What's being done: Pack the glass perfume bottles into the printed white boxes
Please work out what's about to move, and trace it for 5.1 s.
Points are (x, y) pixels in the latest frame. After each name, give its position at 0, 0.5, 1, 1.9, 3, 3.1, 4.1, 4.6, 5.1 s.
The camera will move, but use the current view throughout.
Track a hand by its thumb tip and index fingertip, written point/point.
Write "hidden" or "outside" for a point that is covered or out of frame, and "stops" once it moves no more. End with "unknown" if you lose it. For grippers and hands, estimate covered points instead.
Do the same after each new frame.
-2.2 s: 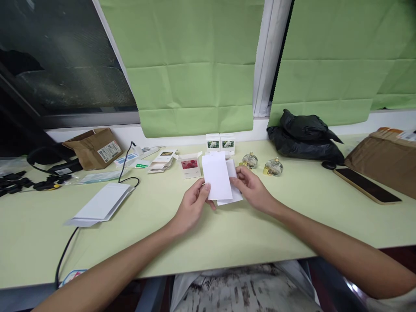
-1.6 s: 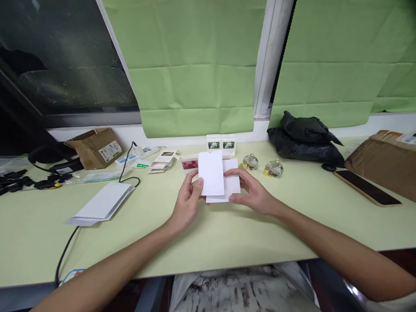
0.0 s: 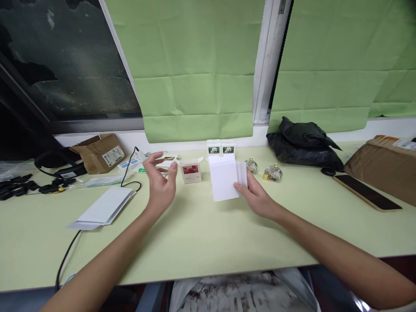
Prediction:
white folded cardboard insert: (226, 179) (229, 179) (245, 168) (238, 172) (236, 173) (235, 174) (231, 175) stops
white box with red print: (191, 172) (194, 173) (211, 185) (232, 205) (228, 206) (228, 206) stops
left hand: (176, 165)/(164, 155) (192, 175)/(178, 164) (201, 190)/(197, 181) (223, 208)/(222, 195) (221, 208)/(217, 185) (222, 209)/(217, 187) (223, 211)/(216, 195) (222, 213)/(221, 198) (221, 213)/(219, 201)
right hand: (236, 182)/(230, 168) (238, 180)/(233, 166) (249, 162)/(242, 160) (245, 172)/(246, 161) (243, 174)/(243, 163) (242, 176)/(242, 163) (238, 176)/(235, 163) (240, 178)/(235, 166) (239, 181)/(236, 167)

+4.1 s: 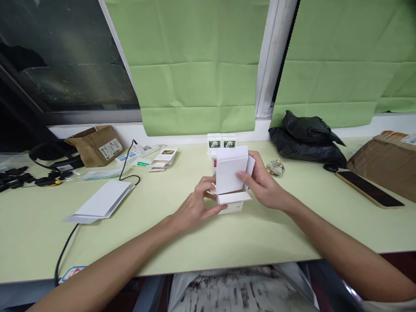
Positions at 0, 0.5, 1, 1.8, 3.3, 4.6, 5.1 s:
white folded cardboard insert: (233, 170) (234, 172) (233, 172) (234, 171) (236, 174) (232, 182) (225, 191)
right hand: (241, 171)/(237, 157) (242, 173)/(237, 160) (241, 176)/(238, 161) (237, 184)/(238, 161) (245, 174)/(239, 161) (241, 184)/(240, 176) (236, 189)/(231, 195)

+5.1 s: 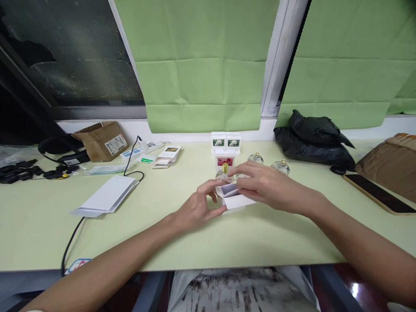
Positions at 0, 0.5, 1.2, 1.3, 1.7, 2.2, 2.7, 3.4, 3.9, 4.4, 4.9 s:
white folded cardboard insert: (229, 190) (229, 190) (232, 187) (231, 185) (184, 145) (192, 154) stops
white box with red print: (235, 202) (235, 201) (233, 199) (231, 198) (189, 153) (194, 165) stops
left hand: (225, 208)/(220, 183) (223, 208)/(220, 185) (221, 204)/(223, 188) (220, 202)/(222, 188) (185, 162)/(173, 148) (190, 165)/(179, 153) (186, 168)/(181, 171) (216, 196)/(216, 197) (213, 195)/(214, 193) stops
right hand: (241, 189)/(236, 194) (237, 193)/(234, 198) (244, 208)/(232, 196) (244, 198)/(233, 189) (257, 157)/(250, 156) (237, 182)/(231, 176) (233, 202)/(238, 207) (241, 201)/(244, 204) stops

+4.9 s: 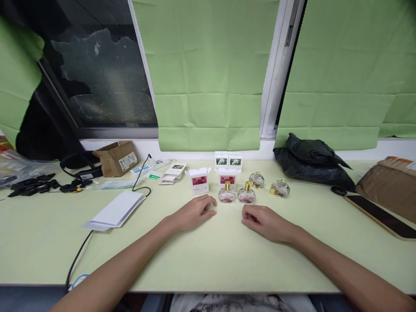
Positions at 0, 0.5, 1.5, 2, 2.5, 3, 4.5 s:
white folded cardboard insert: (198, 172) (198, 172) (200, 173) (214, 187) (231, 212) (228, 203) (225, 205)
white box with red print: (200, 183) (200, 183) (202, 186) (214, 196) (232, 227) (227, 216) (225, 218)
left hand: (215, 211)/(216, 208) (212, 206)/(213, 207) (196, 181)/(194, 173) (200, 197)/(206, 192) (218, 218)/(223, 209) (213, 213)/(223, 210) (212, 216)/(219, 215)
right hand: (245, 219)/(250, 224) (245, 219)/(250, 224) (245, 216)/(250, 224) (249, 209)/(248, 213) (249, 239)/(240, 218) (250, 195)/(240, 187) (232, 193)/(231, 182)

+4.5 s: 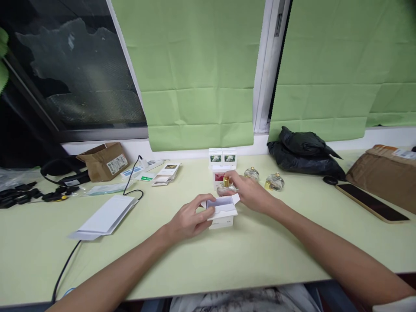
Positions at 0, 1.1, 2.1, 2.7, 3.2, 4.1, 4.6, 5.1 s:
left hand: (208, 216)/(214, 213) (211, 208)/(219, 203) (211, 209)/(220, 203) (213, 208)/(216, 198) (213, 207)/(219, 191) (214, 207)/(215, 191) (217, 210)/(213, 192) (217, 210)/(213, 191)
right hand: (228, 190)/(226, 179) (235, 188)/(236, 170) (235, 187)/(236, 170) (230, 196)/(225, 179) (230, 195)/(224, 182) (230, 193)/(227, 187) (230, 195)/(228, 191) (231, 194)/(222, 193)

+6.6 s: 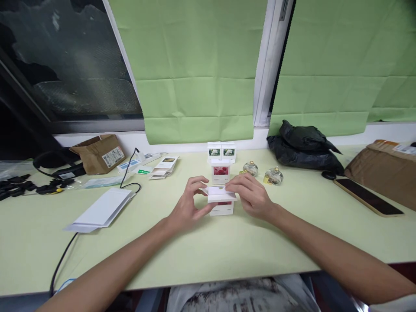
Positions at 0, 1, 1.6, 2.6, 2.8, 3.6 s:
left hand: (213, 204)/(209, 189) (210, 202)/(213, 190) (209, 200)/(215, 192) (208, 194)/(213, 184) (212, 197)/(215, 187) (211, 198)/(215, 186)
right hand: (239, 190)/(226, 194) (239, 190)/(225, 193) (242, 187)/(238, 182) (233, 190)/(228, 186) (231, 191)/(228, 188) (231, 192)/(229, 190)

